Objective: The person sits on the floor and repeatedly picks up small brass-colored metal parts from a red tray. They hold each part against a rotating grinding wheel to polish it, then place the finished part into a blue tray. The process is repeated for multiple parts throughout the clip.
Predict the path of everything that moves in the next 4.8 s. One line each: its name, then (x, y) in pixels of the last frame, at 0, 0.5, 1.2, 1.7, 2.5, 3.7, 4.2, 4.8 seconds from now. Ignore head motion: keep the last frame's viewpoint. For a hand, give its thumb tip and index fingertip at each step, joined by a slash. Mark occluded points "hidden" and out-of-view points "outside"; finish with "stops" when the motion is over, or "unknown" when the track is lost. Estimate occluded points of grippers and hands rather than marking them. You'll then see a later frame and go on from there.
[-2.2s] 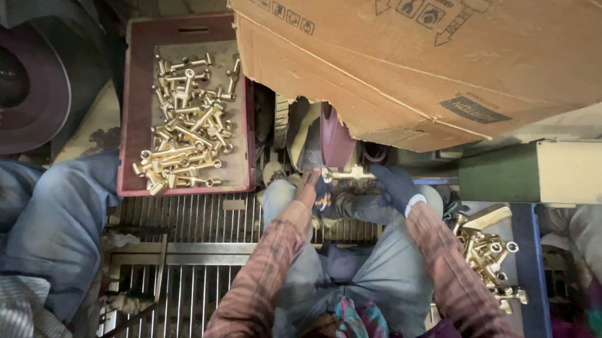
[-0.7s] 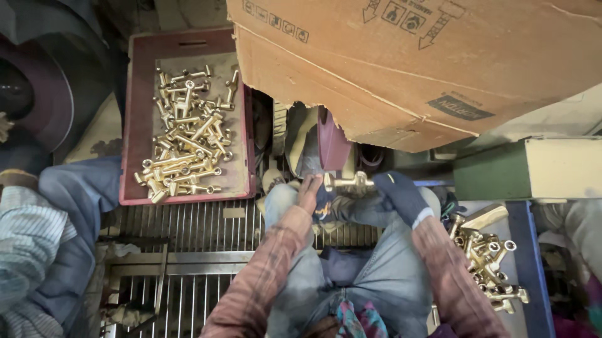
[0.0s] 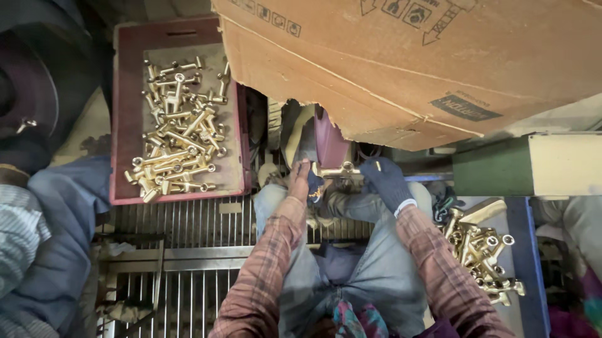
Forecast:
brass T-shaped pipe fitting: (344, 170) (345, 171) (324, 193) (312, 181) (313, 180) (310, 173) (319, 184) (311, 175)
dark blue cloth pad with orange marks: (314, 185) (313, 187) (277, 196) (271, 185) (274, 180) (276, 188) stops
left hand: (305, 160)/(310, 164) (312, 161)/(317, 170) (301, 203)/(288, 185) (293, 191)/(280, 174) (288, 174)/(282, 170) (283, 159)/(283, 170) (296, 194)/(284, 176) (284, 171)/(287, 166)
right hand: (364, 167)/(365, 167) (362, 159)/(366, 173) (360, 197)/(355, 178) (343, 181)/(343, 165) (344, 179)/(344, 168) (343, 168)/(339, 174) (356, 187)/(351, 175) (346, 171)/(339, 174)

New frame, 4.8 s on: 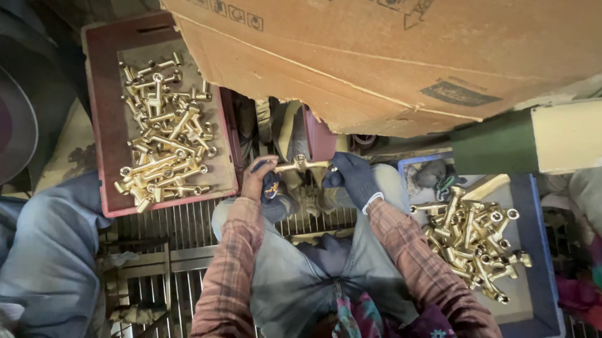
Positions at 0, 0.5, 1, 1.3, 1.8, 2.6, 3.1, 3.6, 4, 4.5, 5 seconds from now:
brass T-shaped pipe fitting: (301, 164) (313, 175) (338, 182) (338, 179) (331, 167) (328, 162) (326, 161) (327, 160) (336, 171) (333, 160) (332, 156)
dark blue cloth pad with orange marks: (268, 180) (272, 200) (266, 218) (260, 198) (293, 183) (299, 176) (303, 176) (305, 178) (304, 193) (300, 177) (305, 171)
left hand: (274, 162)/(276, 157) (282, 179)/(284, 176) (287, 227)/(269, 209) (265, 195)/(258, 179) (288, 161)/(293, 159) (291, 154)/(298, 157) (290, 155)/(291, 156) (296, 159)/(302, 161) (298, 168)/(301, 169) (292, 154)/(297, 155) (293, 149)/(306, 155)
right hand: (336, 159)/(329, 162) (337, 173)/(339, 168) (364, 174)/(361, 174) (364, 171)/(363, 172) (352, 168)/(355, 154) (347, 157)/(349, 150) (344, 151)/(344, 159) (347, 149)/(348, 161) (361, 165)/(359, 165) (353, 160)/(357, 147) (349, 146)/(350, 159)

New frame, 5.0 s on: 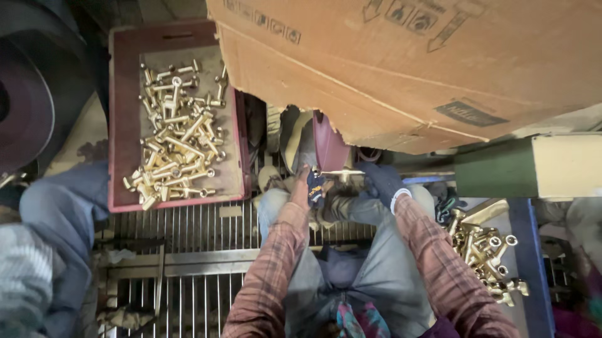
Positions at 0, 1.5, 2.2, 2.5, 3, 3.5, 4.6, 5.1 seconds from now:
brass T-shaped pipe fitting: (343, 173) (313, 181) (311, 181) (314, 178) (311, 178) (317, 190) (329, 173) (347, 196)
dark blue cloth pad with orange marks: (315, 186) (274, 188) (276, 189) (279, 192) (275, 191) (272, 194) hidden hidden
left hand: (305, 164)/(316, 171) (277, 167)/(277, 168) (281, 171)/(280, 171) (283, 169)/(282, 173) (279, 163)/(281, 173) (288, 193)/(281, 184) (265, 210)/(291, 182) (312, 184)/(315, 164)
right hand: (363, 164)/(362, 177) (342, 181)/(340, 172) (343, 176)/(343, 170) (345, 171)/(340, 175) (346, 169)/(339, 183) (357, 190)/(351, 181) (364, 159)/(356, 179) (365, 232)/(369, 226)

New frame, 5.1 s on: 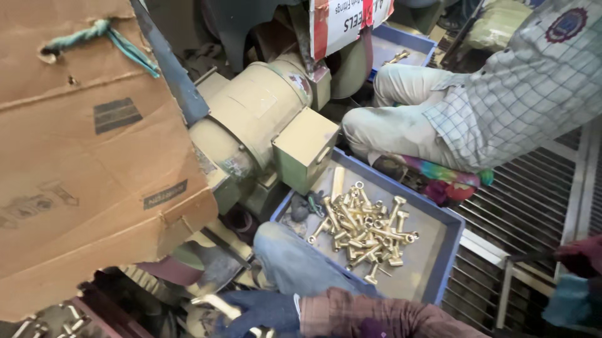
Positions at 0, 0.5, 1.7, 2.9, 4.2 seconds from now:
brass T-shaped pipe fitting: (230, 313) hidden (214, 306) (220, 299) (215, 303)
dark blue cloth pad with orange marks: hidden hidden outside (221, 331) outside
left hand: (205, 335)/(193, 316) outside (178, 336)/(187, 334) (198, 325)/(210, 318) (184, 330)/(202, 324)
right hand: (252, 329)/(254, 317) (262, 311)/(256, 299) (220, 291)/(217, 280) (215, 283)/(218, 290) (209, 285)/(224, 289)

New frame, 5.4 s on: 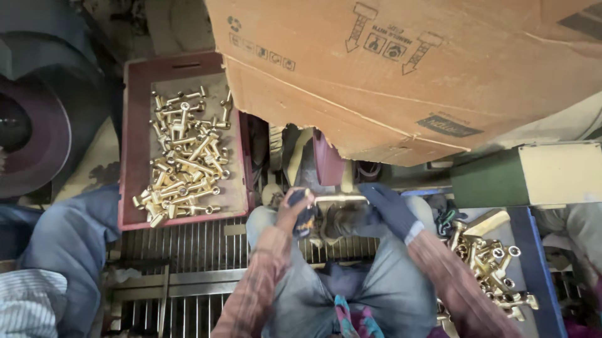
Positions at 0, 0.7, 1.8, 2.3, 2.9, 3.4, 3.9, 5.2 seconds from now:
brass T-shaped pipe fitting: (339, 199) (309, 203) (305, 197) (310, 200) (308, 204) (312, 202) (306, 194) (336, 196)
dark blue cloth pad with orange marks: (303, 212) (269, 210) (272, 210) (269, 202) (277, 221) (270, 206) (275, 206) (307, 209)
left hand: (309, 197)/(307, 194) (284, 207)/(275, 196) (277, 183)/(276, 197) (285, 201)/(280, 191) (280, 199)/(283, 203) (283, 201)/(279, 190) (280, 189)/(282, 188) (298, 188)/(301, 185)
right hand: (367, 193)/(360, 193) (341, 205)/(339, 192) (336, 190)/(329, 196) (343, 201)/(337, 191) (336, 194)/(333, 203) (340, 204)/(336, 189) (333, 194)/(331, 192) (354, 191)/(353, 191)

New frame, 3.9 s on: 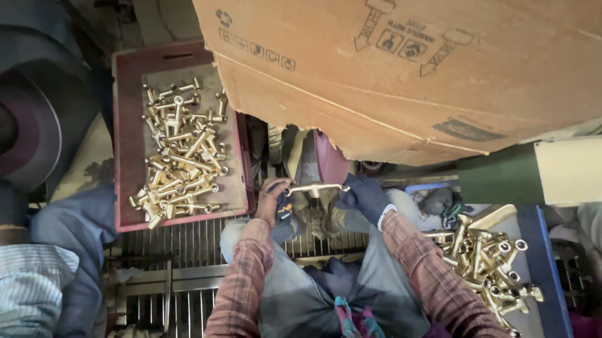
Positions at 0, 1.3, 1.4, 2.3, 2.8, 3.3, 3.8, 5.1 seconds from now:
brass T-shaped pipe fitting: (314, 189) (346, 191) (345, 190) (355, 202) (346, 188) (350, 198) (345, 195) (319, 206)
dark blue cloth pad with orange marks: (282, 201) (315, 204) (316, 204) (316, 217) (316, 202) (317, 217) (309, 203) (276, 209)
left hand: (287, 184)/(288, 183) (306, 182)/(308, 179) (307, 182)/(308, 180) (308, 194)/(312, 195) (306, 180)/(311, 180) (311, 194)/(318, 201) (301, 182)/(305, 184) (296, 210)/(283, 197)
right hand: (343, 190)/(340, 187) (365, 188)/(364, 187) (364, 187)/(362, 189) (376, 201)/(375, 193) (364, 185)/(365, 187) (370, 188)/(373, 201) (363, 194)/(367, 183) (356, 206)/(348, 195)

